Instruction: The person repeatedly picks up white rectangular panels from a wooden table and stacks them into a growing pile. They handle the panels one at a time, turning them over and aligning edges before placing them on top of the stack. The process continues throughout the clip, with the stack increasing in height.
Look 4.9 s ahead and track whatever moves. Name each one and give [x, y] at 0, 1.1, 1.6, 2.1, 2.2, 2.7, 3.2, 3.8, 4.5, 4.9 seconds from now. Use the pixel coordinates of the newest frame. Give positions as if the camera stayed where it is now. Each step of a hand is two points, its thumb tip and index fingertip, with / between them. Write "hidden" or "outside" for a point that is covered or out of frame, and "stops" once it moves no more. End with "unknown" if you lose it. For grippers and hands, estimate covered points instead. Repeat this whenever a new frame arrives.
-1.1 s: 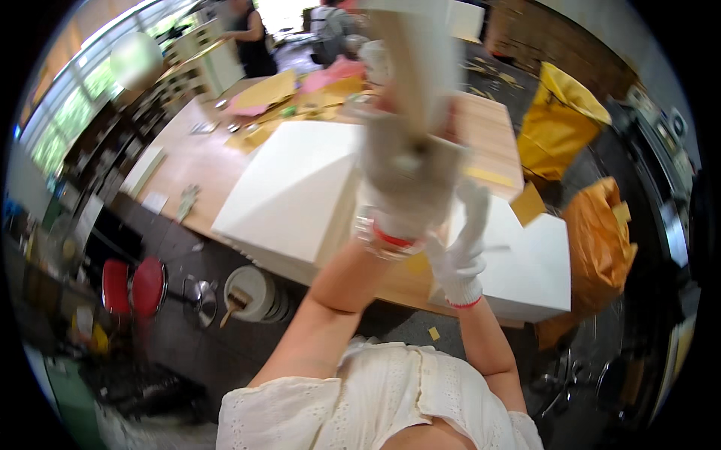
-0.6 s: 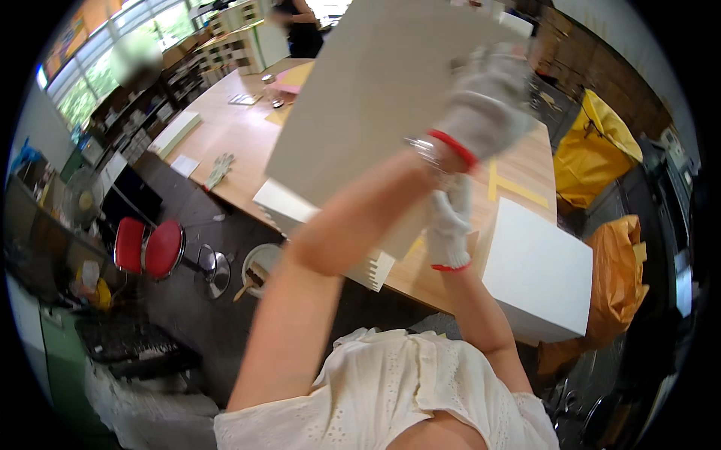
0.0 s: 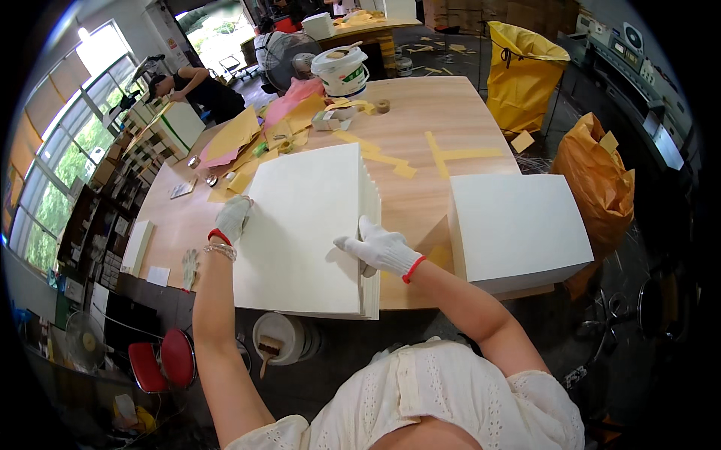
white rectangular panel: [518, 225] [518, 225] [518, 225] [518, 225] [518, 225] [527, 220] [528, 219] [541, 222] [461, 152] [400, 150]
left hand: [251, 199]/[252, 201] [238, 298]/[235, 280] [236, 296]/[236, 281] [198, 287]/[188, 280] [258, 277]/[250, 261] [550, 255]/[560, 249] [548, 252]/[557, 250] [556, 259]/[574, 241] [489, 178]/[465, 153] [380, 147]/[353, 131]
right hand: [339, 242]/[362, 239] [348, 307]/[342, 270] [347, 308]/[341, 272] [413, 321]/[408, 289] [450, 320]/[447, 292] [540, 322]/[542, 301] [551, 317]/[551, 298] [583, 262]/[573, 257] [478, 282]/[485, 254] [460, 296]/[465, 269]

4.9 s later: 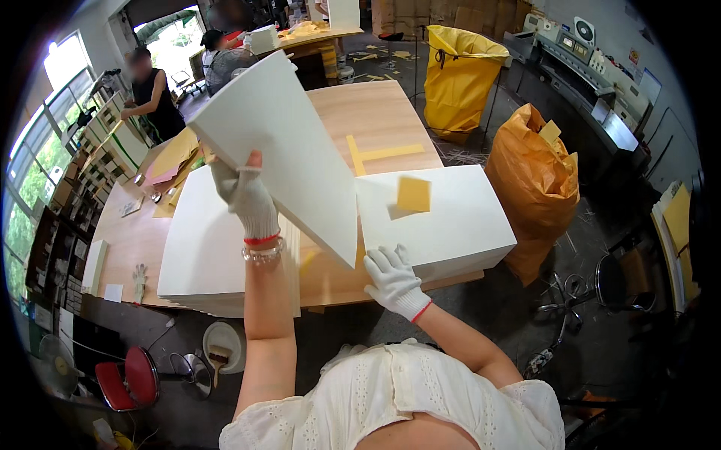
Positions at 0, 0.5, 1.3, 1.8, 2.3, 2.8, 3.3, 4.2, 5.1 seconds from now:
white rectangular panel: [287, 152] [254, 84] [212, 217] [208, 222] [203, 230] [200, 231] [193, 232] [207, 225] [330, 235]
left hand: [255, 150]/[235, 139] [236, 110]/[174, 102] [173, 183]/[168, 177] [173, 201]/[172, 210] [165, 297]/[162, 276] [163, 295]/[158, 278] [147, 302]/[135, 289] [191, 295]/[190, 289] [465, 244]/[471, 234]
right hand: [371, 287]/[370, 260] [314, 217]/[357, 160] [225, 231]/[239, 228] [223, 240]/[247, 245] [239, 300]/[232, 262] [247, 296]/[236, 267] [248, 155]/[256, 151] [240, 150]/[246, 158] [479, 303]/[473, 295]

